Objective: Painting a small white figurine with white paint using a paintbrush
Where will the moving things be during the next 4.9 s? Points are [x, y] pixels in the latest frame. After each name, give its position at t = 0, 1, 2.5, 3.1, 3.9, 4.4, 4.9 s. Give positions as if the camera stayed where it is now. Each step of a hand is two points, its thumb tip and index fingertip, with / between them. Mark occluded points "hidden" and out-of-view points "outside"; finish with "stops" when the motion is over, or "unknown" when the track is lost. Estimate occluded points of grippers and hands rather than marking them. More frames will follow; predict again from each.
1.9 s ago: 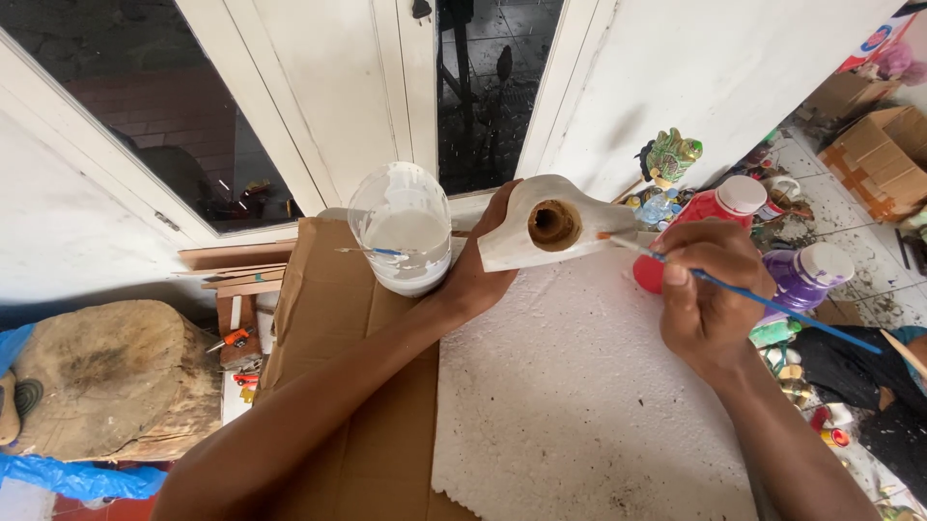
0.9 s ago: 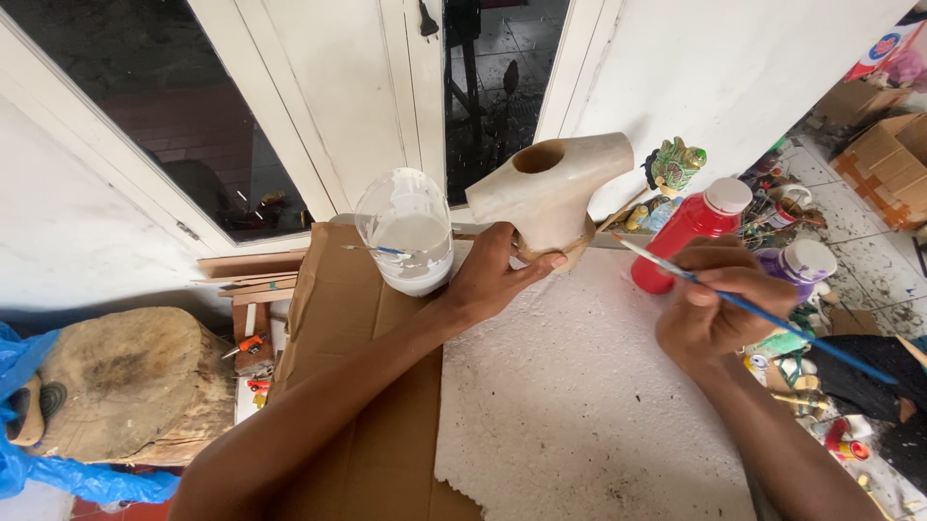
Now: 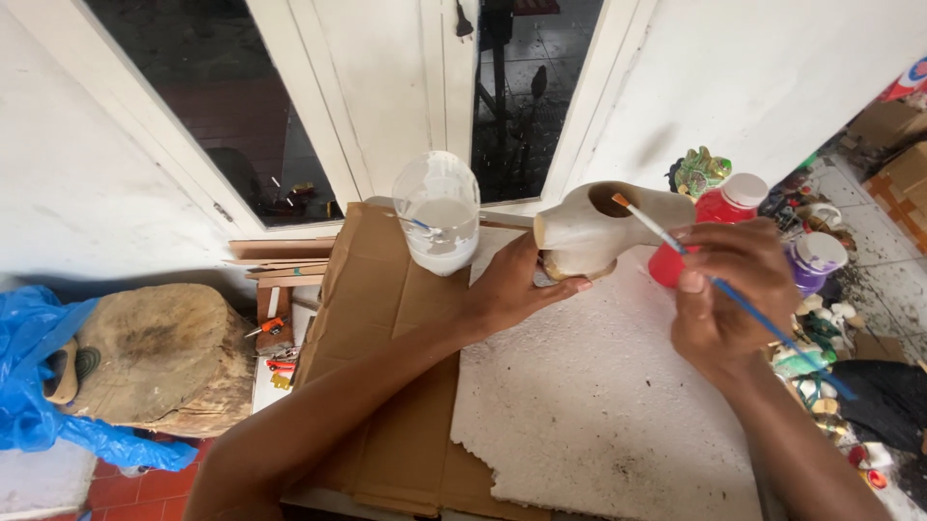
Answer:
white wooden torso figurine: [597, 227] [619, 216] [557, 209] [572, 193] stops
blue-handled paintbrush: [729, 292] [430, 179] [616, 173] [631, 274] [623, 274] [657, 275] [678, 272]
left hand: [588, 286]/[569, 238] [575, 286]/[560, 230] [563, 261]/[545, 239] [562, 256]/[540, 220] [565, 256]/[540, 230] stops
right hand: [690, 263]/[689, 268] [439, 196]/[455, 194] [551, 144]/[559, 146] [595, 241]/[605, 242] [590, 238]/[584, 243] [623, 231]/[617, 238] [649, 228]/[641, 234]

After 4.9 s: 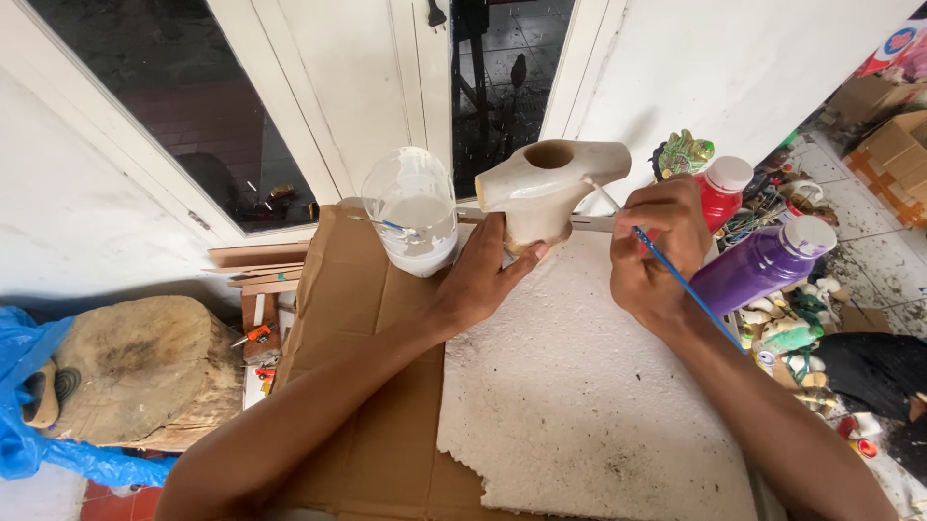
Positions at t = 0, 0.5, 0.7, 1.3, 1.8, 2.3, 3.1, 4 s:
blue-handled paintbrush: [663, 262] [669, 257] [631, 262] [606, 258] [652, 251] [648, 251] [648, 261] [617, 252]
right hand: [631, 218]/[622, 224] [635, 221]/[628, 218] [591, 226]/[588, 232] [575, 225]/[564, 230] [620, 211]/[609, 217] [616, 210]/[603, 216] [610, 219]/[604, 222] [608, 223]/[580, 215]

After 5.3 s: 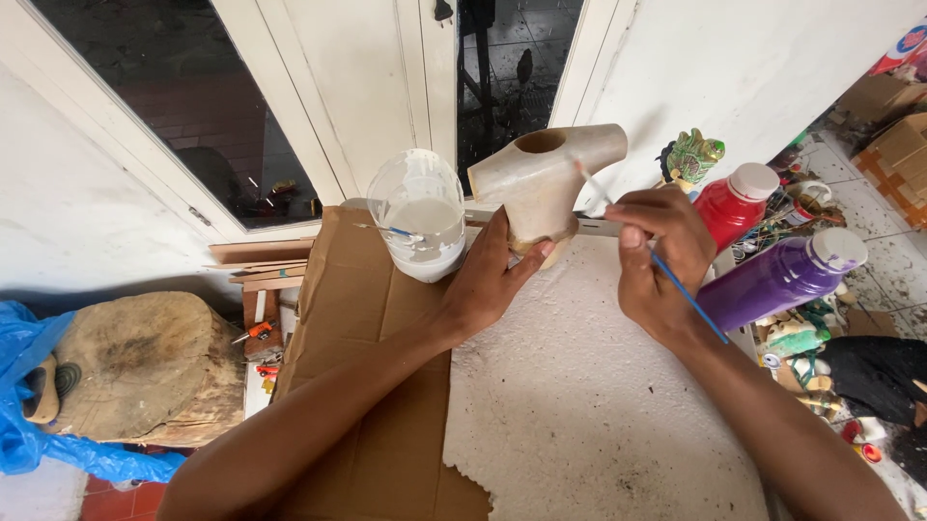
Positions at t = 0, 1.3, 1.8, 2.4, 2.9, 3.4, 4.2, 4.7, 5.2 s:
blue-handled paintbrush: [652, 253] [667, 238] [671, 236] [605, 269] [656, 244] [658, 241] [674, 234] [646, 248] [668, 239]
right hand: [634, 220]/[607, 209] [655, 194]/[636, 194] [658, 200]/[644, 196] [578, 245]/[558, 231] [640, 209]/[621, 209] [644, 203]/[622, 201] [658, 201]/[652, 199] [633, 214]/[611, 207] [657, 207]/[649, 205]

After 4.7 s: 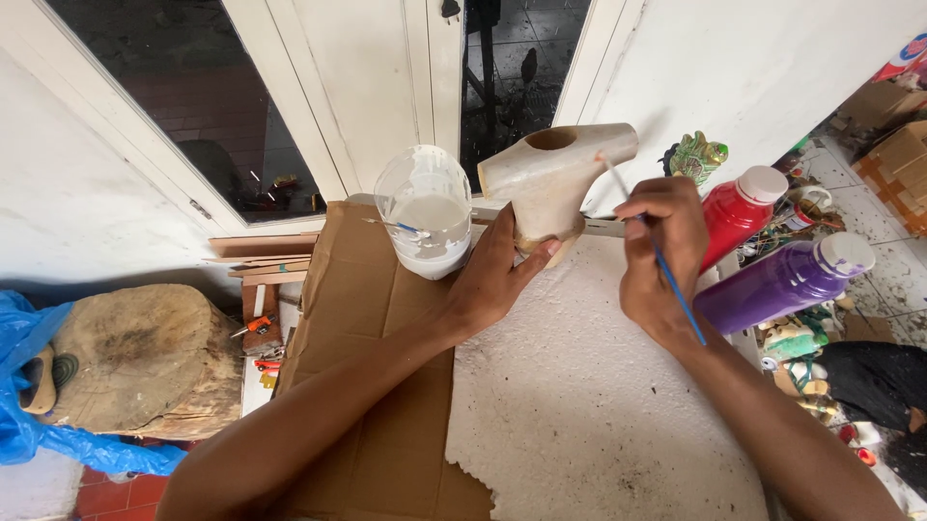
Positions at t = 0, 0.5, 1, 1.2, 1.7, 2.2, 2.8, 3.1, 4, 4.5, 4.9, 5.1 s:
blue-handled paintbrush: [653, 249] [675, 241] [630, 257] [598, 261] [672, 239] [656, 244] [670, 235] [623, 257] [610, 256] [624, 250] stops
right hand: [641, 214]/[619, 207] [665, 208]/[657, 206] [610, 233]/[596, 225] [576, 243]/[561, 226] [659, 204]/[651, 205] [642, 212]/[631, 212] [657, 205]/[642, 207] [611, 230]/[583, 225] [592, 231]/[567, 217] [603, 223]/[576, 216] [607, 219]/[584, 214] [608, 219]/[587, 216]

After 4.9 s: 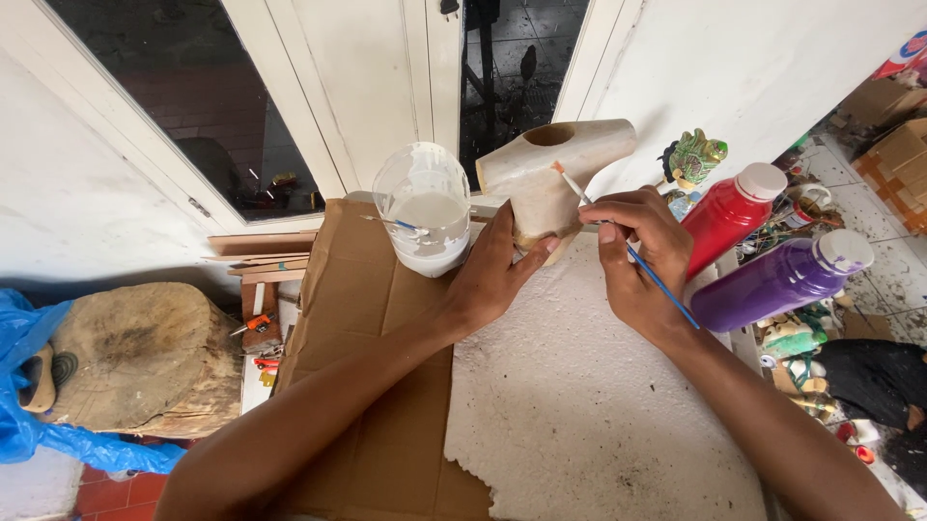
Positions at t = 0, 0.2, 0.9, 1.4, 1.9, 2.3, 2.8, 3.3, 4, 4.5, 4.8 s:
blue-handled paintbrush: [627, 246] [629, 248] [643, 247] [653, 248] [620, 254] [625, 249] [641, 247] [636, 253] [636, 249] [649, 247] [667, 249]
right hand: [606, 216]/[583, 212] [607, 216]/[586, 213] [618, 210]/[600, 212] [635, 211]/[615, 218] [599, 228]/[576, 224] [608, 218]/[586, 212] [621, 212]/[600, 217] [615, 221]/[597, 219] [617, 221]/[608, 219] [629, 214]/[621, 220] [649, 213]/[642, 213]

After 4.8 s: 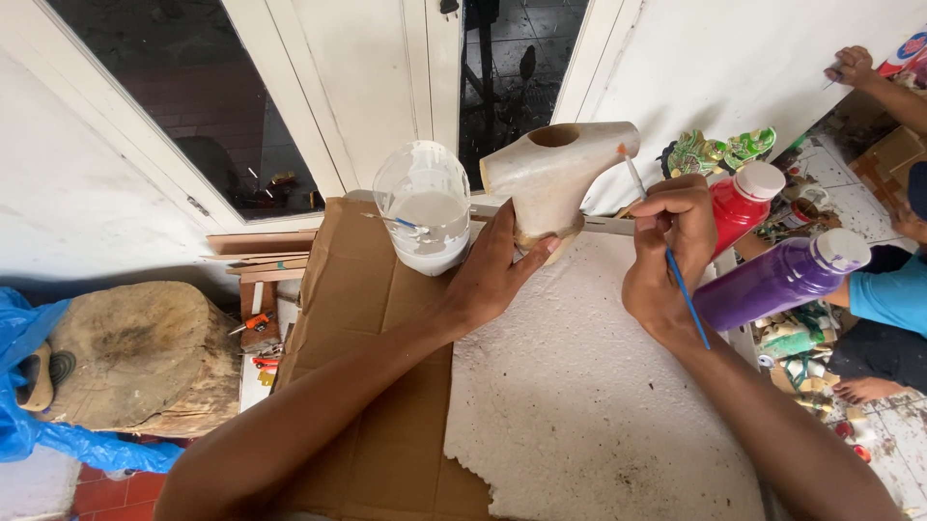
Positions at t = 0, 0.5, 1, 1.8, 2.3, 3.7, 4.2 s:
blue-handled paintbrush: [666, 247] [612, 262] [611, 259] [577, 263] [580, 262] [575, 262] [583, 263]
left hand: [559, 236]/[527, 194] [563, 237]/[534, 194] [561, 238]/[532, 198] [554, 246]/[536, 213] stops
right hand: [648, 211]/[641, 212] [581, 234]/[574, 235] [579, 228]/[569, 231] [554, 248]/[539, 234] [558, 241]/[541, 231] stops

